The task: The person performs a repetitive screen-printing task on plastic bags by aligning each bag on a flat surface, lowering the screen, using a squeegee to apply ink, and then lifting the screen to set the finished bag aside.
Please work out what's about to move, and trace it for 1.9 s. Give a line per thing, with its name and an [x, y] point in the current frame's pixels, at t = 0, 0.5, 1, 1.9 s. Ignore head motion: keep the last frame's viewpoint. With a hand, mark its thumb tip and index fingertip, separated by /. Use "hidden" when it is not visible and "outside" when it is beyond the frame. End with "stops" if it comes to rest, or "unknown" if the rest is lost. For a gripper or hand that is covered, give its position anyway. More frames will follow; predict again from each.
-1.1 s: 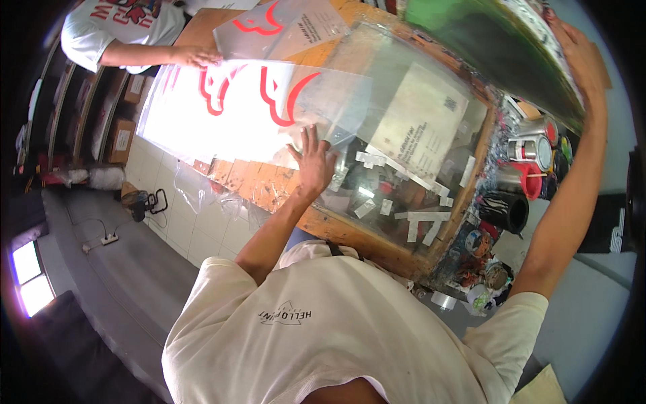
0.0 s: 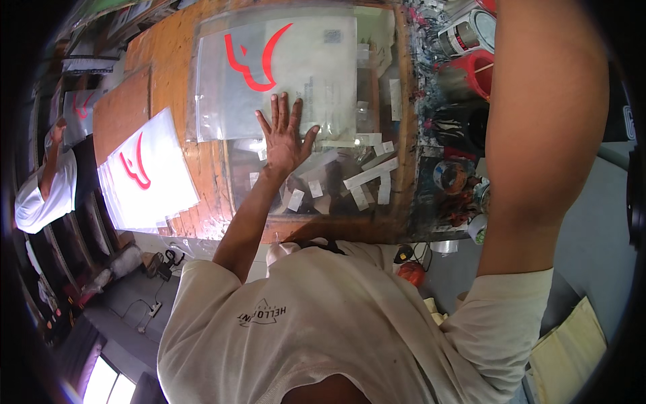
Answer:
clear plastic bag with red logo: [276, 78] [274, 73] [207, 90] [207, 90]
wooden squeegee: hidden hidden [313, 96] [317, 150]
left hand: [315, 127]/[299, 99] [314, 133]/[301, 106] [264, 181]/[281, 175] [285, 182]/[289, 173]

